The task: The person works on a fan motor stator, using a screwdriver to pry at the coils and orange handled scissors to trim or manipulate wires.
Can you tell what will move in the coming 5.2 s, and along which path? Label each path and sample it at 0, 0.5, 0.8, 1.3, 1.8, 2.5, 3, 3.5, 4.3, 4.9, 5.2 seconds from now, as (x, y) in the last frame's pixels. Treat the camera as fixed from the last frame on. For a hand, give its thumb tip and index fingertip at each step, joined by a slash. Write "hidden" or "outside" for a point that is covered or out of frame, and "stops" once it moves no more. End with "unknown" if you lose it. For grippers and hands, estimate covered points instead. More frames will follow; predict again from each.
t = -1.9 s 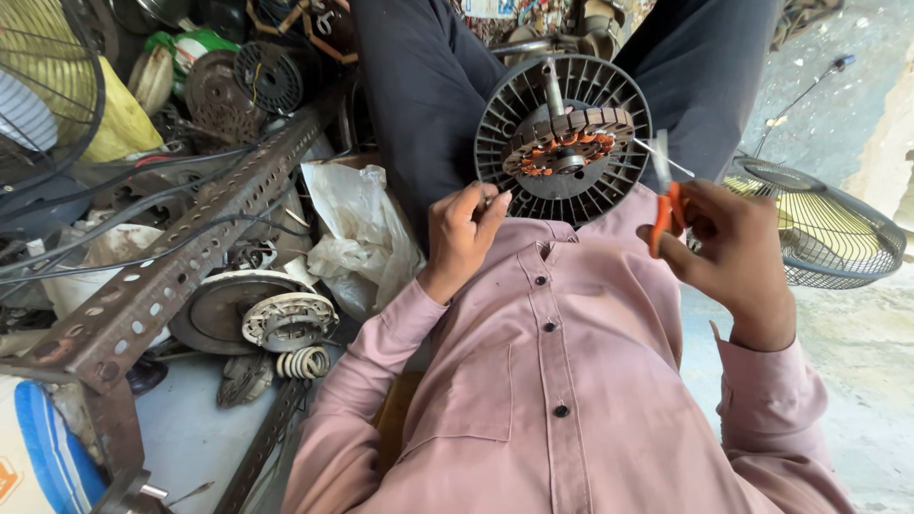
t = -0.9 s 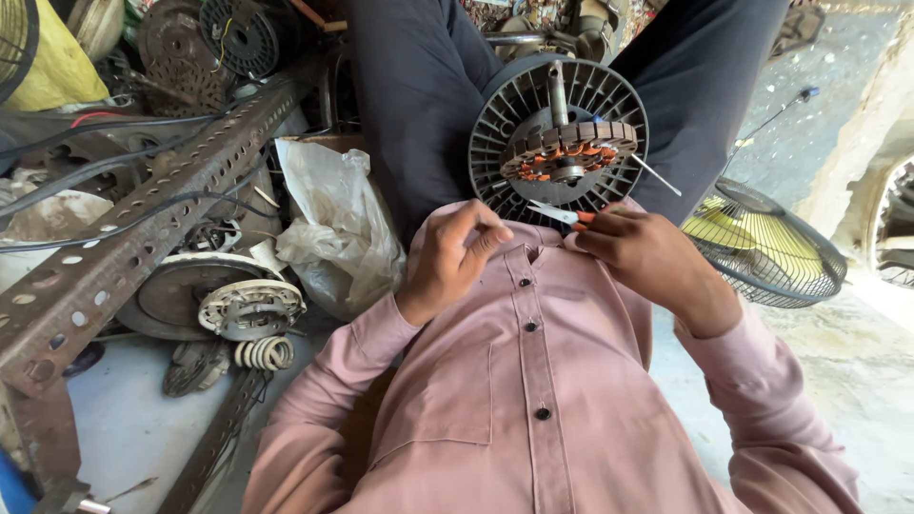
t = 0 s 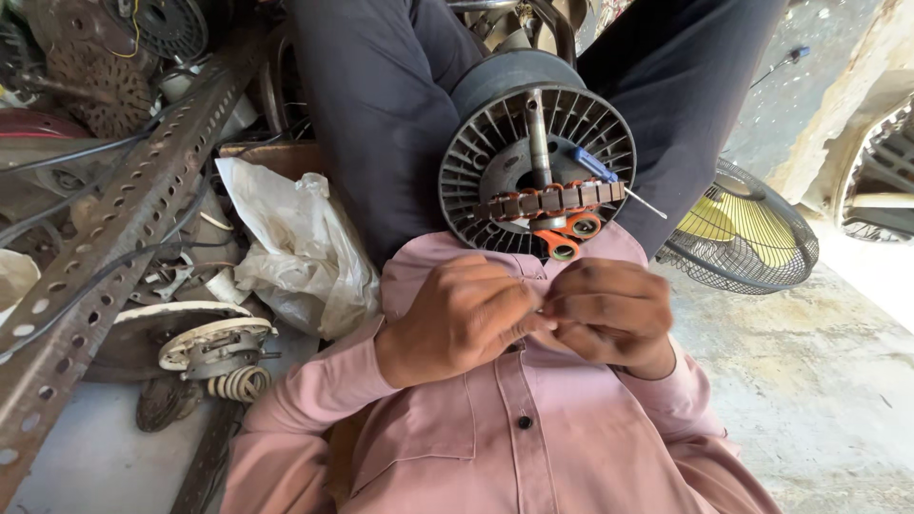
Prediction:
fan motor stator with copper coils and shaft: (551, 201) (556, 209) (557, 208) (558, 209) (560, 208) (559, 210) (558, 223) (549, 230) (542, 224) (556, 183) (556, 183)
left hand: (550, 319)/(526, 299) (545, 220)/(548, 182) (543, 219)/(540, 190) (545, 222)/(534, 197) (545, 220)/(538, 190) (545, 226)/(542, 186) (545, 236)/(535, 201) (542, 215)/(532, 203) (511, 254)/(499, 205) (488, 238)/(484, 223) (484, 237)/(484, 229)
right hand: (558, 298)/(567, 298) (609, 214)/(617, 223) (595, 210)/(595, 216) (577, 212)/(579, 215) (576, 214)/(578, 212) (563, 217)/(568, 211) (566, 231)/(614, 226) (584, 238)/(615, 239) (591, 243)/(590, 243) (599, 265)/(592, 259) (598, 270)/(591, 264)

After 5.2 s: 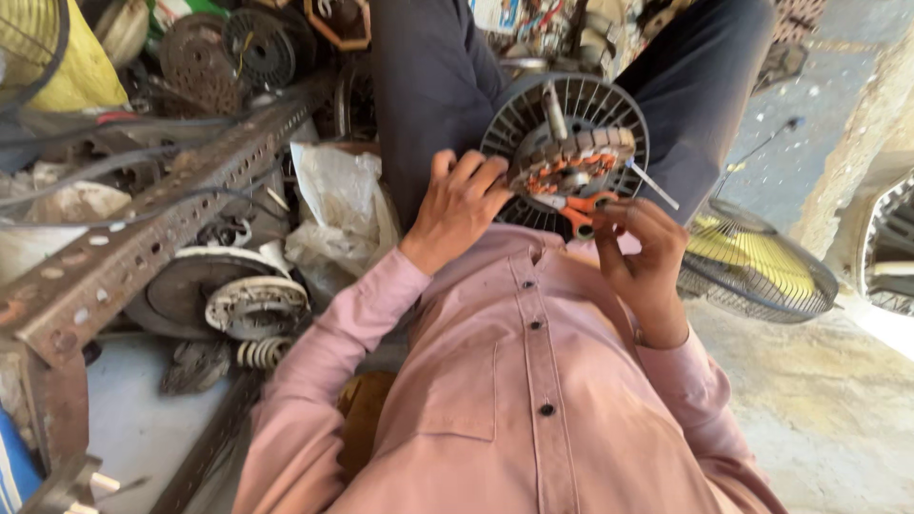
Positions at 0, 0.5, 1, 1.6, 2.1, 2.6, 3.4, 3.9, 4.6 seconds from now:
fan motor stator with copper coils and shaft: (571, 161) (571, 161) (571, 161) (571, 161) (572, 172) (570, 173) (573, 173) (573, 174) (537, 192)
small white insulation paper piece: hidden hidden (553, 236) (546, 217) hidden hidden hidden hidden hidden
left hand: (507, 193)/(508, 186) (519, 215)/(512, 211) (542, 233)/(542, 228) (543, 209)/(540, 212) (550, 156)/(541, 123) (540, 153)/(534, 130) (547, 155)/(538, 129) (538, 155)/(538, 126) (536, 197)/(514, 136)
right hand: (607, 218)/(601, 208) (571, 234)/(574, 219) (556, 241)/(559, 230) (551, 221)/(560, 220) (577, 154)/(573, 147) (570, 151)/(566, 146) (570, 146)/(562, 144) (571, 154)/(559, 150) (562, 223)/(566, 224)

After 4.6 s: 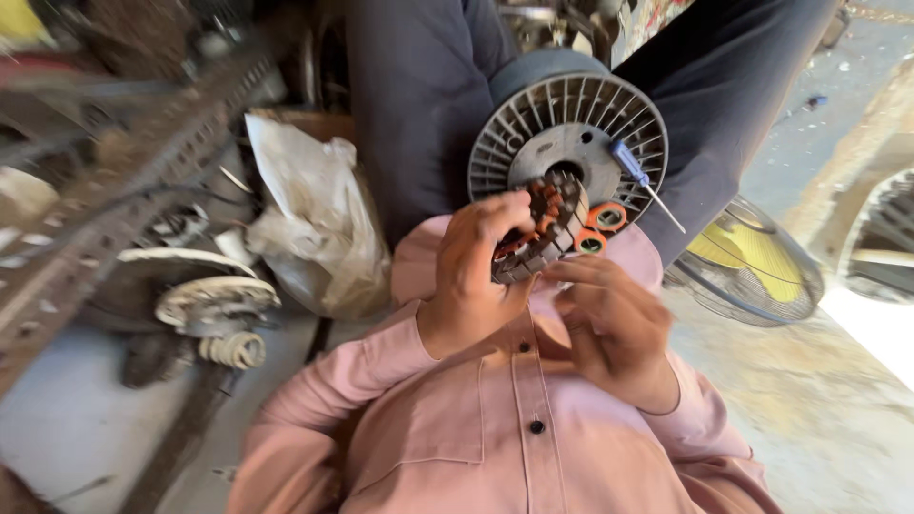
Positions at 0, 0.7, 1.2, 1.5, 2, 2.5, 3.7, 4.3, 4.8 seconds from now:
fan motor stator with copper coils and shaft: (541, 228) (572, 218) (569, 209) (572, 207) (572, 208) (571, 210) (567, 224) stops
left hand: (544, 258)/(527, 202) (577, 246)/(597, 206) (571, 234)/(578, 199) (577, 234)/(582, 197) (581, 239)/(582, 204) (575, 239)/(577, 208) (586, 253)/(575, 220) (584, 231)/(571, 226) (587, 245)/(583, 206)
right hand: (574, 295)/(579, 299) (621, 240)/(627, 243) (623, 243)/(620, 238) (612, 240)/(615, 236) (613, 239)/(614, 236) (609, 247)/(606, 232) (597, 249)/(606, 242) (608, 248)/(639, 267) (602, 244)/(631, 260)

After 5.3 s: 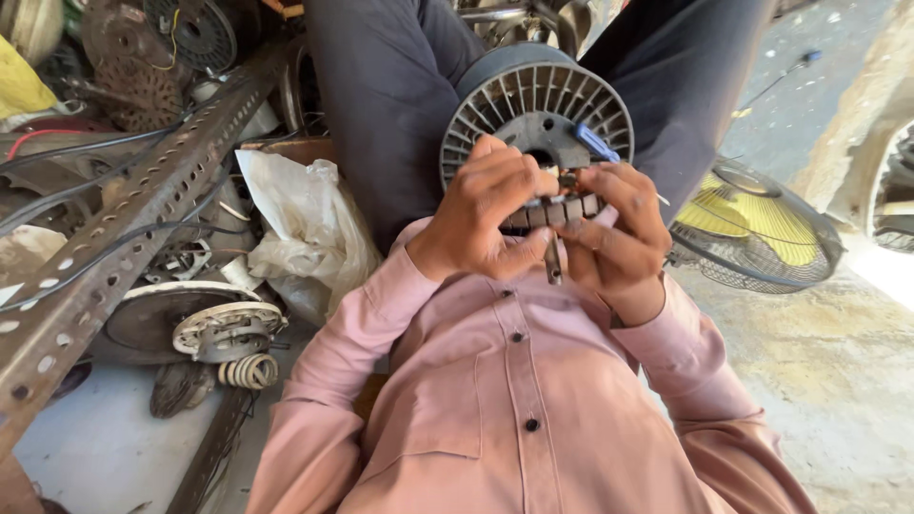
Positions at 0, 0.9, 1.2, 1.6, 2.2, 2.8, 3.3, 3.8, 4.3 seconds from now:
fan motor stator with copper coils and shaft: (548, 204) (533, 207) (532, 188) (520, 188) (528, 196) (542, 185) stops
small white insulation paper piece: hidden hidden hidden hidden hidden hidden (545, 329) (547, 323) (529, 310)
left hand: (545, 234)/(549, 191) (539, 221)/(524, 173) (530, 189)/(515, 154) (522, 193)/(504, 145) (501, 211)/(476, 169) (551, 323)/(529, 301) (544, 333)/(541, 324) (544, 331)/(541, 319) (530, 309)/(525, 306)
right hand: (567, 224)/(566, 220) (573, 211)/(557, 191) outside outside outside (618, 260)/(613, 254) (549, 331)/(552, 316) (548, 321)/(584, 308) (597, 249)/(586, 216)

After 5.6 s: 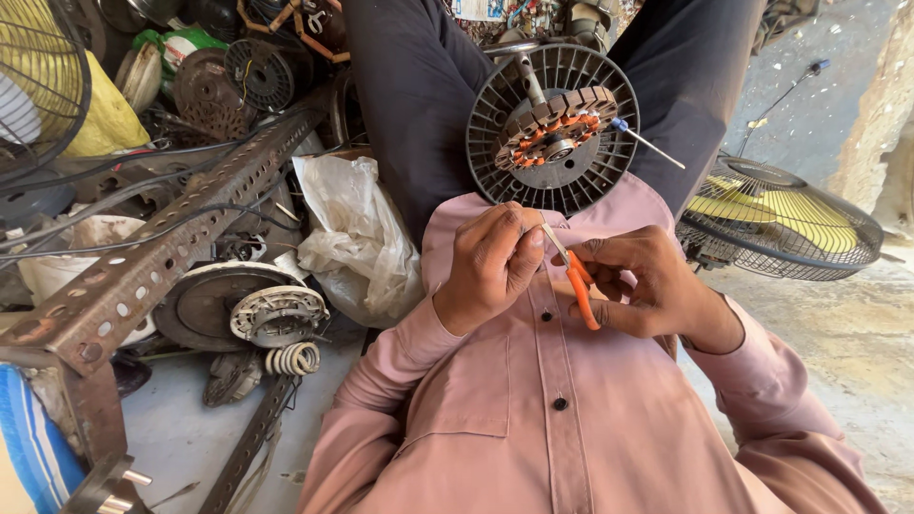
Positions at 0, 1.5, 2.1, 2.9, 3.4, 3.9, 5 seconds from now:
orange-handled scissors: (574, 271) (588, 258) (568, 275) (581, 260) (560, 184) (556, 154) (556, 154)
small white insulation paper piece: (544, 228) (539, 227) (543, 224) (543, 221) (503, 200) (513, 201) hidden
left hand: (540, 224)/(537, 225) (537, 231)/(532, 235) (540, 229)/(534, 228) (539, 219)/(540, 222) (500, 196)/(499, 195) (502, 194)/(493, 192) (527, 136)/(507, 116)
right hand: (591, 303)/(561, 260) (591, 297)/(584, 266) (570, 307)/(556, 281) (599, 285)/(581, 265) (585, 192)/(579, 177) (530, 206)/(530, 192) (583, 146)/(592, 145)

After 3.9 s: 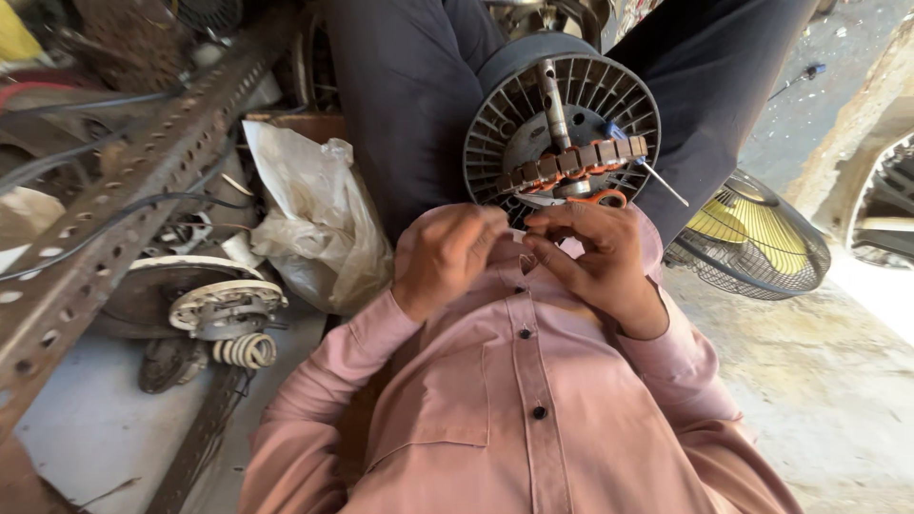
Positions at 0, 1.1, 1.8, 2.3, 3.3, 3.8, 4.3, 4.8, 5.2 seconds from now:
small white insulation paper piece: (517, 234) hidden (588, 199) hidden hidden hidden hidden hidden hidden
left hand: (505, 223)/(495, 219) (565, 202)/(544, 168) (564, 194)/(559, 159) (562, 196)/(560, 159) (561, 192)/(557, 156) (563, 196)/(560, 147) (564, 196)/(560, 154) (557, 201)/(563, 157) (566, 206)/(559, 167)
right hand: (534, 241)/(538, 227) (614, 199)/(626, 202) (608, 197)/(601, 195) (585, 180)/(590, 176) (592, 180)/(571, 175) (588, 180)/(565, 166) (589, 187)/(564, 169) (595, 184)/(577, 179) (584, 198)/(639, 189)

